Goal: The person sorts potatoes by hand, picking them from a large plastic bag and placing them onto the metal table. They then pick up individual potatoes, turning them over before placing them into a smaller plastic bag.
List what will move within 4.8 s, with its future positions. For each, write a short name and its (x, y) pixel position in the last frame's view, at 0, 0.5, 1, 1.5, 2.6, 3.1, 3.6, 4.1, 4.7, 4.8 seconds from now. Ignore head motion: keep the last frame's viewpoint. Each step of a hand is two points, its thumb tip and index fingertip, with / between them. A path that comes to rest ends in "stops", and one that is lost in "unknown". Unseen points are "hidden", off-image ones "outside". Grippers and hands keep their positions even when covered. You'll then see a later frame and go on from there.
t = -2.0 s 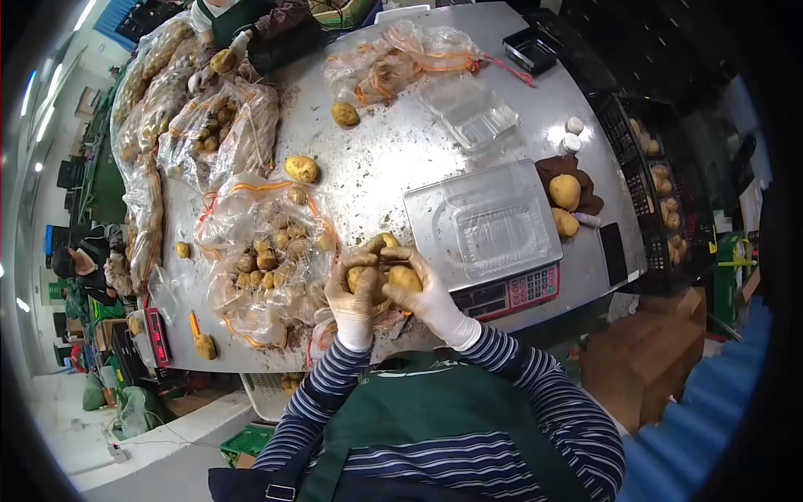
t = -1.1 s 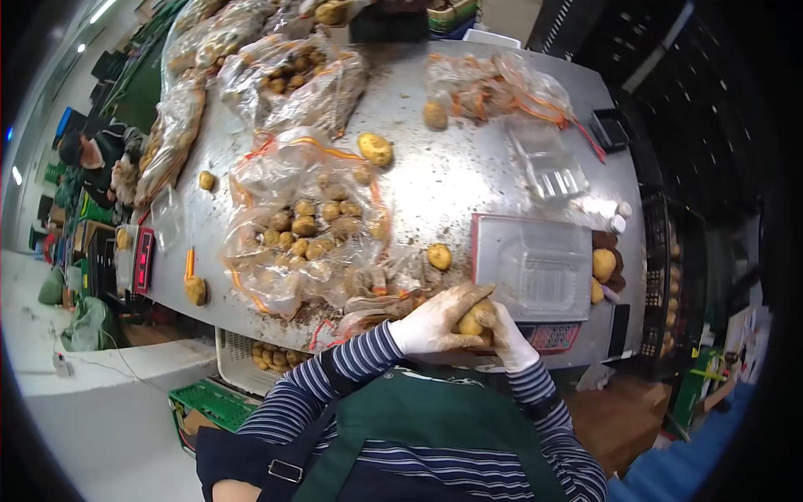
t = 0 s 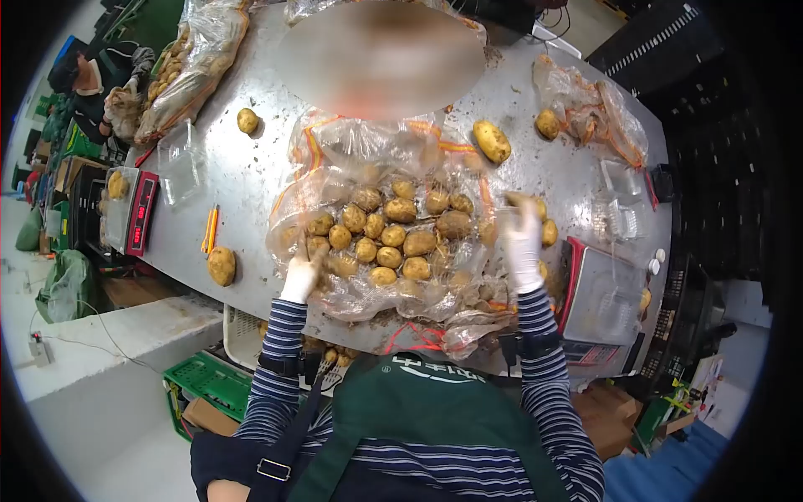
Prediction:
large clear orange-striped bag of potatoes: (383, 223) (365, 221) (373, 223) (373, 232) (377, 204) (377, 198) (382, 200) (388, 199) stops
large round brownish potato: hidden hidden hidden hidden (327, 149) (329, 152) (320, 143) (309, 138) (330, 204) (345, 228)
medium round yellow potato: hidden hidden hidden hidden (300, 155) (305, 162) (310, 170) (296, 172) (306, 232) (318, 255)
left hand: (326, 250)/(300, 229) (305, 244)/(274, 218) (313, 292)/(293, 254) (310, 268)/(312, 251) (313, 151)/(314, 141) (325, 159)/(326, 142) (326, 149)/(319, 138) (284, 137)/(316, 139) (348, 237)/(325, 179) (357, 253)/(341, 199)
right hand: (504, 210)/(507, 196) (359, 155)/(359, 141) (320, 241)/(315, 217) (368, 306)/(352, 290) (416, 101)/(418, 79) (444, 123)/(437, 110) (419, 169)/(412, 151) (413, 107)/(409, 106) (345, 228)/(359, 171) (374, 239)/(377, 206)

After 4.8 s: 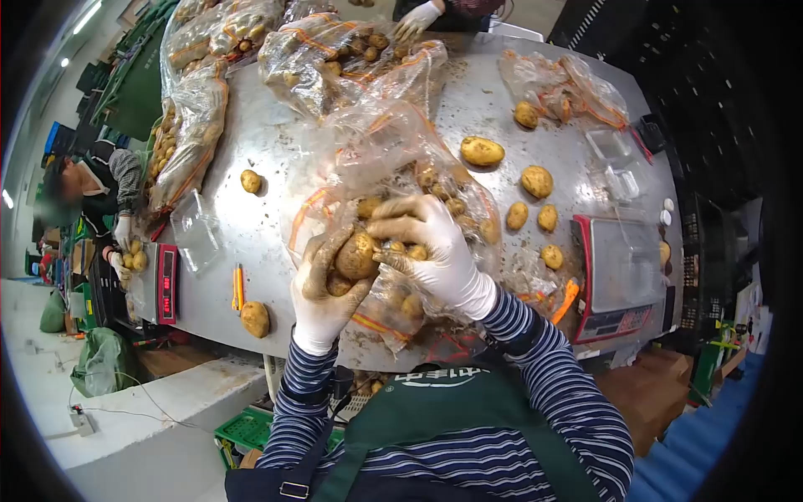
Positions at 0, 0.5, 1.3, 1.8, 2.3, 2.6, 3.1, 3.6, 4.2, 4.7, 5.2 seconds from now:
large round brownish potato: (358, 255) (471, 313) (540, 304) (482, 286) (472, 292) (453, 296) (447, 308) (507, 285) (512, 285) (533, 288) (503, 288)
medium round yellow potato: (340, 284) (448, 351) (518, 347) (483, 339) (477, 342) (460, 341) (446, 354) (472, 330) (498, 304) (452, 306) (479, 337)
crumpled dirty plastic bag with red tie: (527, 286) (527, 286) (527, 286) (527, 286) (527, 286) (527, 286) (500, 324) (544, 271) (529, 286) (519, 300) (498, 289)
left hand: (373, 275)/(349, 231) (462, 319)/(471, 293) (516, 281)/(560, 303) (485, 296)/(485, 274) (480, 305)/(470, 271) (469, 307)/(453, 276) (445, 321)/(456, 291) (522, 300)/(510, 263) (524, 307)/(500, 258) (455, 269)/(437, 247) (492, 310)/(488, 293)
right hand: (384, 258)/(379, 229) (489, 287)/(482, 282) (552, 281)/(541, 280) (514, 342)/(508, 326) (510, 315)/(510, 304) (495, 303)/(496, 295) (511, 322)/(511, 308) (554, 288)/(559, 267) (542, 268)/(524, 257) (545, 298)/(544, 257) (525, 271)/(510, 257)

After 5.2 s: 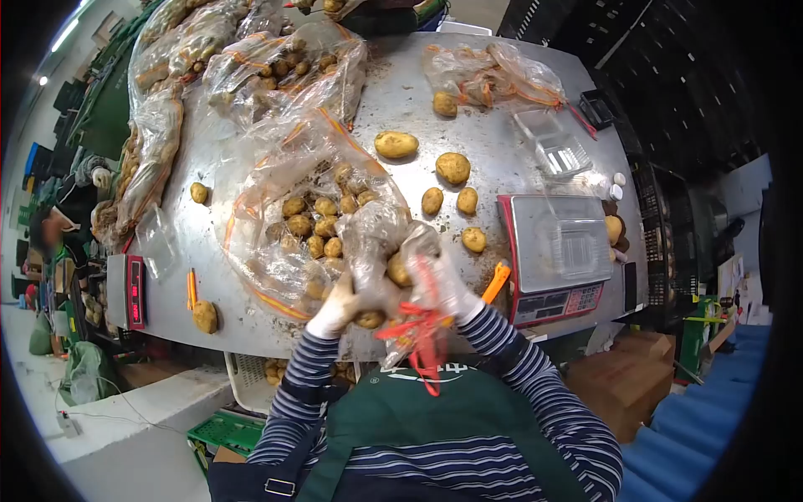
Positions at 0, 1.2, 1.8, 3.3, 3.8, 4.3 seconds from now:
large round brownish potato: (400, 269) (405, 270) hidden (381, 252) (411, 252) (416, 273)
medium round yellow potato: (369, 315) (380, 314) hidden (378, 311) (368, 322) (387, 310)
crumpled dirty plastic bag with red tie: (395, 270) (407, 279) (391, 258) (428, 288) (389, 266) (418, 252)
left hand: (378, 288)/(379, 273) (368, 279)/(389, 264) (366, 280)/(360, 258) (367, 266)/(390, 263) (368, 274)/(369, 255) (378, 262)/(379, 245)
right hand: (419, 249)/(407, 238) (522, 265)/(514, 260) (395, 273)/(392, 247) (379, 274)/(380, 234) (413, 263)/(412, 238) (412, 262)/(409, 241)

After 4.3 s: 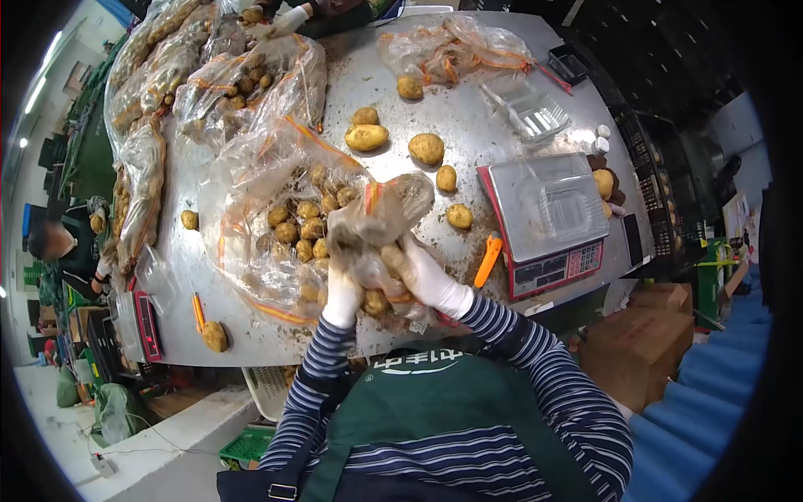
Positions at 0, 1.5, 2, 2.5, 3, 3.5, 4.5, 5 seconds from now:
large round brownish potato: (394, 260) (389, 242) (383, 264) (386, 269) (378, 275) (360, 273) (435, 204) (435, 204)
medium round yellow potato: (374, 301) (353, 327) (378, 332) (379, 325) (349, 312) (359, 320) (367, 272) (354, 275)
crumpled dirty plastic bag with red tie: (379, 238) (348, 259) (356, 240) (361, 229) (368, 251) (356, 251) (335, 254) (344, 246)
left hand: (357, 255)/(356, 238) (326, 279)/(334, 262) (345, 310)/(374, 281) (332, 292)/(351, 263) (335, 252)/(357, 246) (332, 269)/(344, 254) (316, 278)/(316, 268) (323, 271)/(328, 240)
right hand: (385, 250)/(384, 229) (405, 248)/(381, 219) (386, 292)/(381, 232) (395, 289)/(386, 246) (397, 295)/(382, 255) (371, 291)/(355, 255) (374, 297)/(370, 243) (352, 292)/(349, 255)

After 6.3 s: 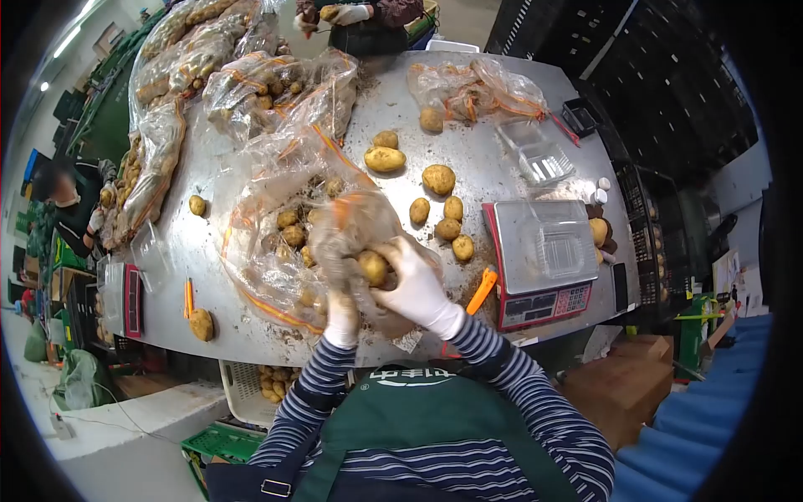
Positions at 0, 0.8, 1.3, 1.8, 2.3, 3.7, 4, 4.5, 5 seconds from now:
large clear orange-striped bag of potatoes: (301, 226) (301, 226) (301, 226) (301, 226) (301, 226) (301, 226) (301, 226) (301, 224) (280, 232)
medium round yellow potato: (371, 267) (354, 282) (366, 273) (373, 297) (370, 275) (370, 311) (432, 205) (444, 205) (444, 205)
crumpled dirty plastic bag with red tie: (358, 251) (342, 261) (331, 264) (356, 266) (358, 259) (377, 286) (367, 300) (382, 317) (376, 313)
left hand: (329, 275)/(335, 253) (347, 292)/(336, 269) (317, 278)/(342, 260) (349, 280)/(357, 267) (346, 292)/(339, 263) (360, 285)/(369, 275) (330, 304)/(337, 284) (348, 309)/(341, 301) (342, 323)/(339, 312)
right hand: (370, 290)/(375, 249) (359, 303)/(357, 263) (373, 295)/(363, 252) (380, 320)/(360, 269) (370, 278)/(364, 255) (362, 319)/(364, 285) (425, 207)/(435, 186) (282, 267)/(277, 264) (292, 233)/(292, 230)

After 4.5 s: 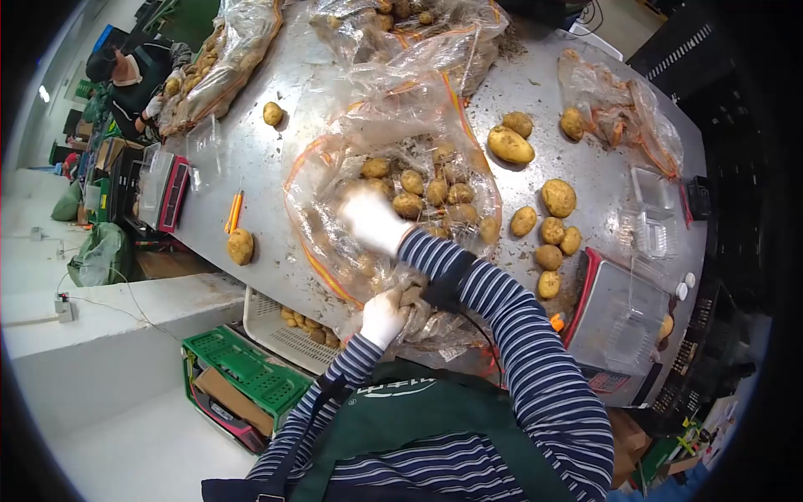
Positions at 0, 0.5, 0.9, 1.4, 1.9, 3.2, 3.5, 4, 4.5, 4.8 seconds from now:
large clear orange-striped bag of potatoes: (391, 188) (375, 207) (376, 207) (388, 206) (378, 210) (399, 210) stops
crumpled dirty plastic bag with red tie: (439, 326) (436, 320) (403, 322) (374, 327) (377, 337) (380, 334) (334, 323) (361, 299) (351, 298) (339, 314)
large oblong yellow potato: hidden hidden hidden hidden hidden (481, 243) (509, 269) (445, 281) (371, 296) (332, 329)
left hand: (408, 302)/(404, 289) (395, 314)/(397, 301) (366, 312)/(360, 304) (330, 332)/(328, 320) (347, 351)/(344, 340) (348, 335)/(334, 328) (280, 301)/(289, 287) (321, 285)/(337, 263) (335, 284)/(352, 263) (316, 268)/(352, 258)
right hand: (352, 231)/(347, 224) (381, 212)/(382, 205) (319, 219)/(304, 206) (335, 241)/(329, 228) (402, 235)/(400, 213) (501, 238)/(478, 222) (544, 262)/(509, 233) (488, 290)/(461, 245) (355, 320)/(378, 271) (337, 360)/(354, 298)

